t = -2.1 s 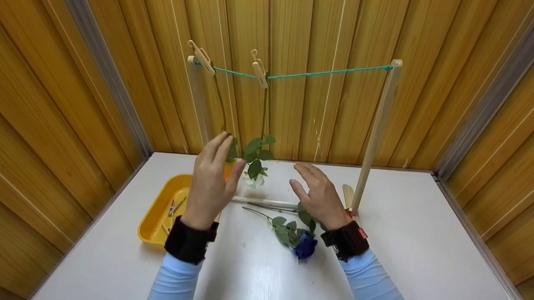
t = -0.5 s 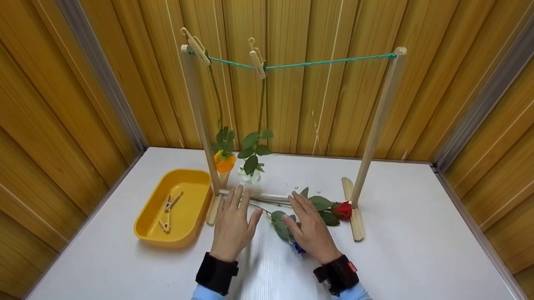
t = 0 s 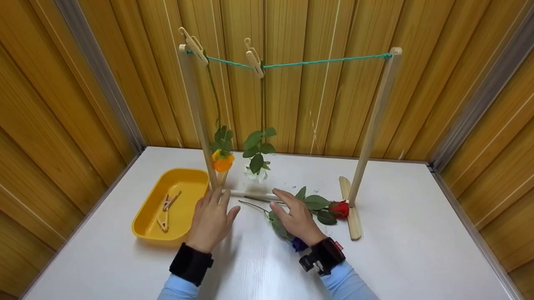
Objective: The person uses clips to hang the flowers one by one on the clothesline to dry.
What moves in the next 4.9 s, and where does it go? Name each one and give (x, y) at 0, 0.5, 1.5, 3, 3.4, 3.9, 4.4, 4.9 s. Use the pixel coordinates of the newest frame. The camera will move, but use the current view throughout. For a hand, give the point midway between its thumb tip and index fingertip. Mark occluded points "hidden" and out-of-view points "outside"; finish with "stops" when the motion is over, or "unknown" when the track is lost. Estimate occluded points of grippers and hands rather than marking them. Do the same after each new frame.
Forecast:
beige clothespin: (164, 223) hidden hidden hidden hidden hidden (263, 209) (267, 208)
left hand: (237, 201) (205, 197) (188, 215) (219, 192) (249, 198) (272, 207) (274, 208) (276, 210)
right hand: (276, 200) (256, 193) (223, 207) (239, 200) (249, 200) (270, 212) (273, 217) (279, 211)

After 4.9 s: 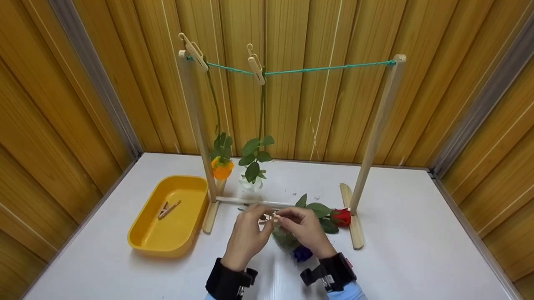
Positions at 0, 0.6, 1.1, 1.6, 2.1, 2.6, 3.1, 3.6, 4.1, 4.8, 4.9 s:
blue rose: (290, 242) (290, 242) (290, 242) (276, 236) (309, 236) (318, 242) (322, 238) (308, 222) (308, 230) (311, 211) (312, 209)
beige clothespin: (269, 218) (272, 218) (267, 211) (267, 211) (266, 212) (267, 212) (265, 209) (265, 208) (268, 204) (276, 169) (278, 160)
left hand: (277, 219) (275, 221) (270, 214) (268, 215) (269, 215) (268, 215) (268, 214) (269, 212) (272, 205) (282, 171) (285, 163)
right hand: (280, 220) (284, 218) (283, 223) (279, 239) (295, 235) (290, 236) (296, 224) (297, 215) (301, 209) (309, 188) (311, 184)

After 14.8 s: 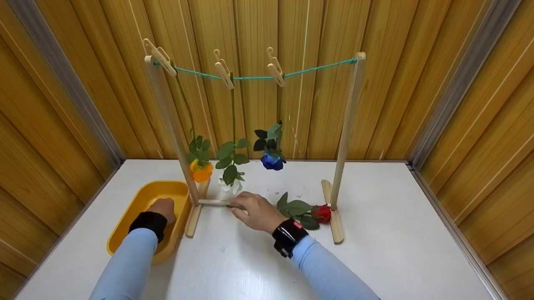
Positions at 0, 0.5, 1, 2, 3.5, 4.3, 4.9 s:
pink clothespin: hidden hidden hidden (234, 203) (260, 215) (253, 210) (251, 209)
left hand: (174, 219) (178, 216) (180, 204) (235, 198) (270, 216) (262, 211) (259, 209)
right hand: (233, 210) (236, 210) (240, 211) (261, 212) (272, 218) (286, 213) (291, 223)

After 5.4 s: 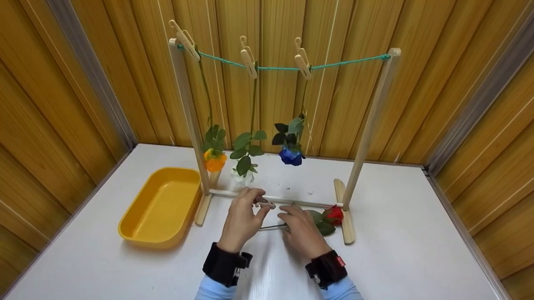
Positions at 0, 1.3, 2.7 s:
red rose: (314, 220) (324, 214) (331, 190)
pink clothespin: (264, 204) (267, 197) (277, 178)
left hand: (272, 203) (275, 198) (285, 179)
right hand: (287, 226) (293, 207) (328, 176)

